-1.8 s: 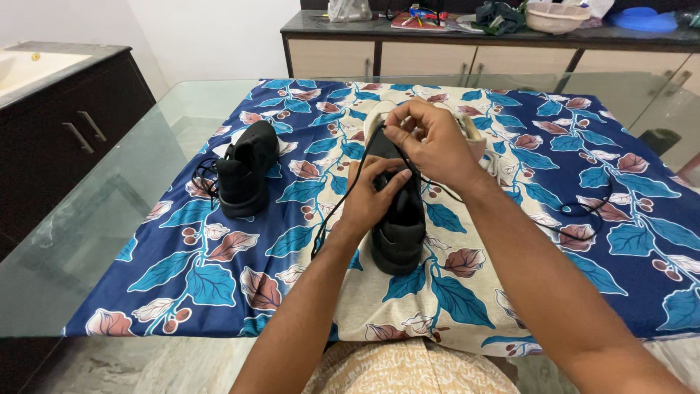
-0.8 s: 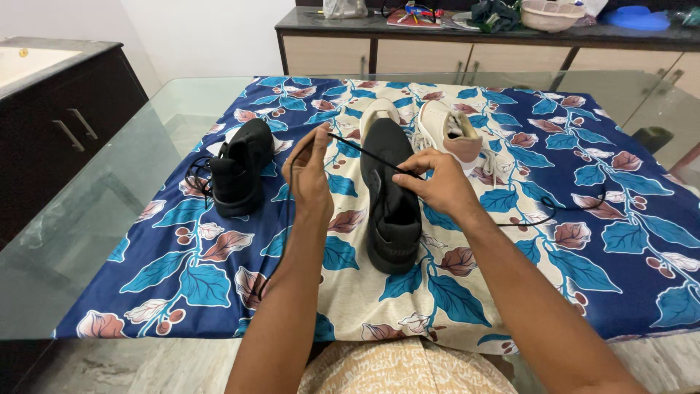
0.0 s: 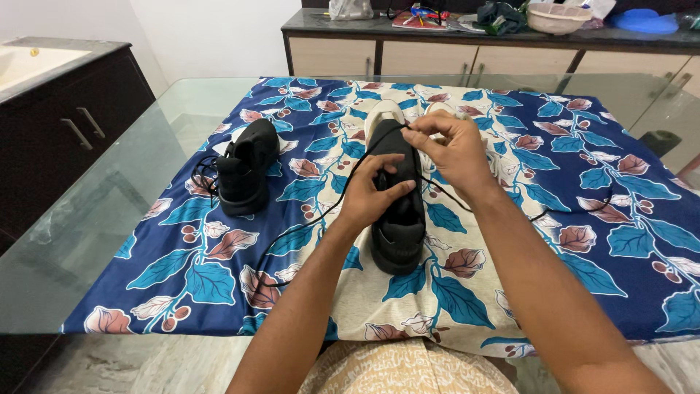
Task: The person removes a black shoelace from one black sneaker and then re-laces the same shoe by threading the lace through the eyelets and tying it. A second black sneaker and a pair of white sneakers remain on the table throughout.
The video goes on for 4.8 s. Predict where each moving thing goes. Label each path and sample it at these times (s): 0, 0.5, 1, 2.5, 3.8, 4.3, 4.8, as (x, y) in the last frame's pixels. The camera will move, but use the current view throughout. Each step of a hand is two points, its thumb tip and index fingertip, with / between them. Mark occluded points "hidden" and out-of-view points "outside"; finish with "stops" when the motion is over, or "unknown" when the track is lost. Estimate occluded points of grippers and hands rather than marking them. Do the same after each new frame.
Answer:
black shoelace: (405, 128) (383, 147) (409, 142) (416, 158) (390, 171) (380, 168) (373, 175)
left hand: (413, 187)/(403, 159) (285, 126)/(311, 119) (406, 117)/(402, 129) (335, 134)/(376, 139) (386, 177)/(366, 172) (374, 174)/(370, 165) (364, 180)/(368, 171)
right hand: (408, 135)/(407, 134) (452, 154)/(455, 155) (436, 160)/(430, 128) (466, 160)/(479, 150) (394, 168)/(393, 159) (387, 174)/(384, 166) (384, 181)/(381, 173)

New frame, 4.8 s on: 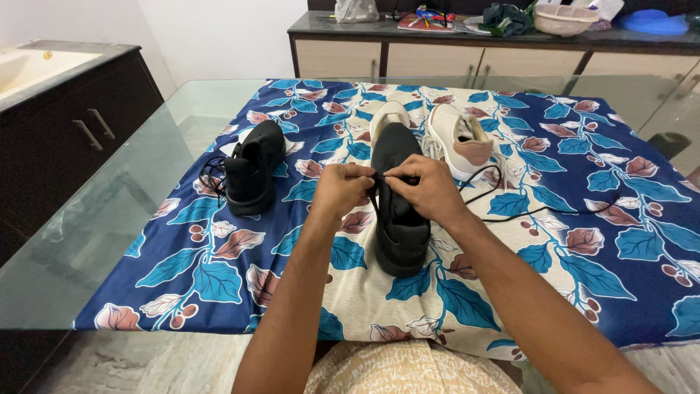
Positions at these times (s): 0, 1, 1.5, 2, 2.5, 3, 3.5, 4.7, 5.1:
black shoelace: (380, 176) (379, 175) (371, 161) (366, 154) (368, 166) (364, 152) (370, 165) (375, 148) (375, 162)
left hand: (370, 181)/(374, 172) (358, 164)/(355, 168) (348, 151)/(352, 151) (381, 177)/(377, 171) (346, 147)/(348, 141) (384, 184)/(377, 170) (368, 160)/(367, 154) (387, 179)/(385, 174) (373, 162)/(370, 160)
right hand: (390, 182)/(387, 174) (390, 184)/(388, 174) (377, 175)/(379, 167) (362, 155)/(363, 147) (374, 181)/(372, 169) (372, 157)/(367, 146) (380, 181)/(379, 160) (382, 153)/(382, 146) (385, 178)/(383, 161)

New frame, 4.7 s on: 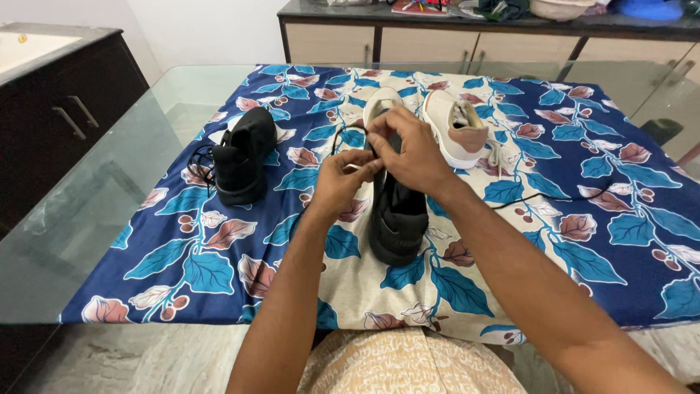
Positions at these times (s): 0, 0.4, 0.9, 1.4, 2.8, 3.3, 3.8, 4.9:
black shoelace: (366, 134) (367, 147) (362, 154) (360, 152) (381, 161) (369, 163) (386, 165) (433, 156)
left hand: (380, 165)/(378, 161) (365, 148)/(362, 146) (323, 129)/(327, 126) (342, 139)/(340, 130) (353, 143)/(359, 146) (234, 111)/(258, 127) (319, 184)/(316, 229) (433, 154)/(437, 165)
right hand: (373, 138)/(374, 131) (378, 164)/(375, 147) (393, 144)/(390, 134) (369, 165)/(370, 156) (403, 161)/(410, 160) (440, 190)/(430, 170) (486, 139)/(485, 133) (490, 118)/(485, 96)

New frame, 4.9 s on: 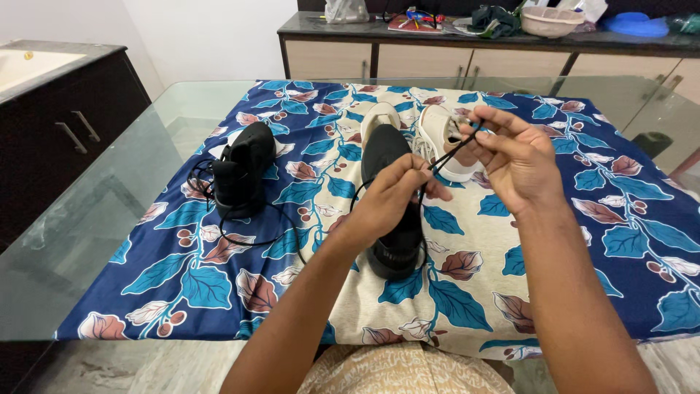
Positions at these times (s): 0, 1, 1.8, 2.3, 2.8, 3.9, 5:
black shoelace: (429, 170) (403, 177) (374, 168) (375, 184) (371, 185) (372, 185) (363, 180)
left hand: (429, 168)/(434, 178) (380, 168)/(367, 149) (376, 167)/(361, 162) (371, 190)/(360, 174) (366, 192)/(356, 178) (368, 184)/(364, 181) (357, 168)/(355, 168)
right hand: (483, 133)/(479, 112) (418, 172)/(415, 153) (381, 173)/(375, 166) (391, 190)/(388, 181) (385, 190)/(381, 184) (383, 188)/(381, 181) (367, 185)/(371, 177)

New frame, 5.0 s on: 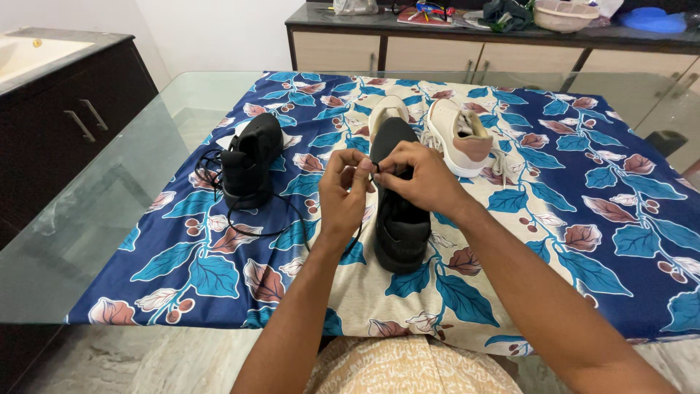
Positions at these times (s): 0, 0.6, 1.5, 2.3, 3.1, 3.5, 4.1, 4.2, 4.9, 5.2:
black shoelace: (373, 175) (371, 172) (365, 183) (374, 184) (368, 198) (372, 197) (367, 193) (369, 192) (353, 191) (356, 189)
left hand: (368, 163)/(365, 163) (385, 181)/(380, 168) (379, 173)/(378, 161) (395, 195)/(386, 172) (381, 202)/(382, 178) (383, 188)/(380, 176) (370, 170)/(371, 165) (365, 169)/(370, 162) (381, 189)/(380, 180) (379, 188)/(378, 180)
right hand: (377, 180)/(381, 171) (374, 171)/(377, 164) (379, 184)/(381, 174) (384, 172)/(377, 163) (386, 189)/(386, 180) (382, 186)/(378, 176) (387, 196)/(390, 167) (386, 194)/(389, 172) (438, 159)/(429, 151) (417, 188)/(422, 169)

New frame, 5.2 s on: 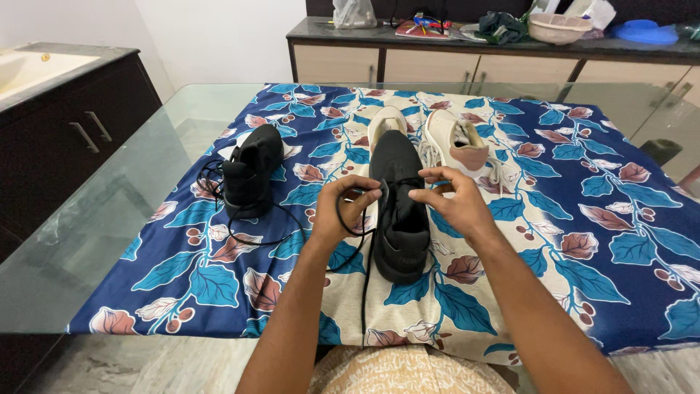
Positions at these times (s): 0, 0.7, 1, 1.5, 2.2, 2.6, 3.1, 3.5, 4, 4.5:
black shoelace: (355, 197) (352, 195) (350, 180) (380, 173) (425, 168) (425, 163) (401, 161) (411, 176) (424, 177) (423, 195)
left hand: (378, 195)/(377, 188) (352, 196)/(357, 200) (314, 158)/(319, 165) (371, 143)/(379, 110) (337, 162)/(334, 159) (414, 157)/(416, 141) (362, 148)/(357, 149) (394, 158)/(392, 149) (418, 178)/(415, 174) (415, 189)/(413, 183)
right hand: (414, 196)/(419, 177) (434, 177)/(432, 182) (436, 176)/(434, 181) (387, 188)/(374, 168) (510, 138)/(489, 155) (427, 160)/(417, 175) (438, 172)/(432, 180) (435, 179)/(434, 178) (432, 174)/(429, 178) (427, 198)/(435, 183)

